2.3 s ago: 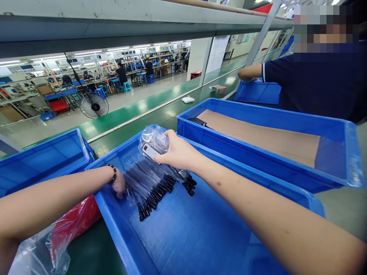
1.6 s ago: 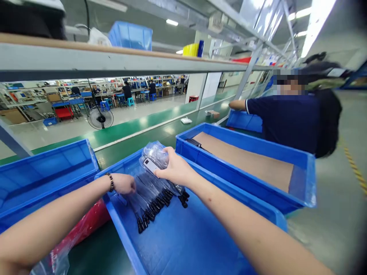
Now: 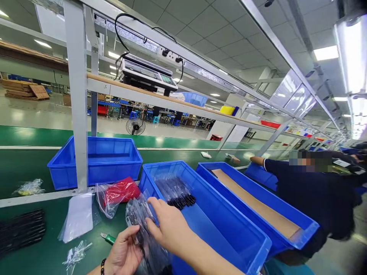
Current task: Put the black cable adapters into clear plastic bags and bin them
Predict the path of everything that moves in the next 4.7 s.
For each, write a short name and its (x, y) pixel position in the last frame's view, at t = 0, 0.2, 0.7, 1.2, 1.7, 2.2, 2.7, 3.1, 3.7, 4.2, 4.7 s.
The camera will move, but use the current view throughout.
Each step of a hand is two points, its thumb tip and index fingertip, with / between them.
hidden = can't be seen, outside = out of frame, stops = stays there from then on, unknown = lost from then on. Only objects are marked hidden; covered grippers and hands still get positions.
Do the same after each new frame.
bunch of bagged black cable adapters: (146, 233) (145, 231) (183, 197) (191, 195) (162, 197) (160, 200) (158, 197) (156, 194) (162, 189) (156, 199) (156, 197)
black cable adapter in clear bag: hidden hidden (142, 234) (156, 220) (152, 210) (151, 211) (151, 211) (151, 211) (151, 211) (153, 206) (154, 205)
left hand: (142, 226)/(144, 220) (140, 224)/(143, 218) (139, 215)/(142, 215) (153, 208)/(155, 204) (153, 207)/(155, 199) (153, 205)/(154, 199) (154, 205)/(153, 198) (154, 204)/(153, 199) (154, 204)/(153, 198) (155, 204)/(155, 197) (155, 203)/(156, 197)
right hand: (150, 219)/(149, 204) (147, 225)/(153, 224) (186, 188)/(194, 191) (187, 187)/(192, 188) (156, 189)/(156, 191) (155, 193)/(154, 191) (158, 201)/(156, 200) (155, 198)/(154, 198) (167, 199)/(164, 200) (163, 198)/(161, 197) (160, 193)/(160, 192)

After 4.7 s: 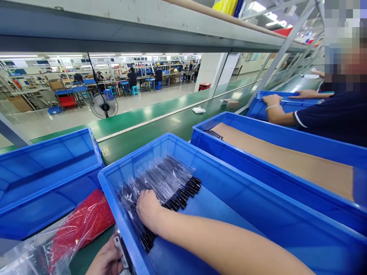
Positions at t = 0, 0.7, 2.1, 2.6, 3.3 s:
right hand: (141, 207)/(143, 203) (151, 201)/(148, 198) (136, 207)/(133, 198) (139, 227)/(139, 219) (152, 214)/(147, 206)

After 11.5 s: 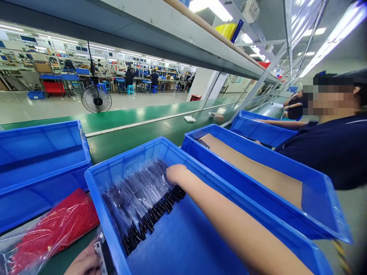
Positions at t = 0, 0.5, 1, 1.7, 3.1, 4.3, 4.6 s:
black cable adapter in clear bag: (106, 256) (106, 258) (106, 261) outside hidden hidden hidden
right hand: (170, 179)/(169, 177) (168, 174)/(167, 170) (164, 185)/(162, 179) outside unknown

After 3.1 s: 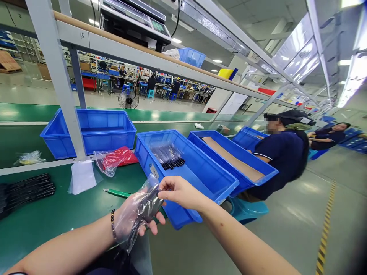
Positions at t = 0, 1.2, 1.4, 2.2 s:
black cable adapter in clear bag: (139, 214) (139, 206) (141, 209) (147, 206)
black cable adapter with silver face: (149, 205) (160, 227) (163, 234) (158, 202)
left hand: (149, 188)/(165, 206) (145, 183)/(166, 195) (149, 186)/(169, 201) (156, 177)/(171, 204)

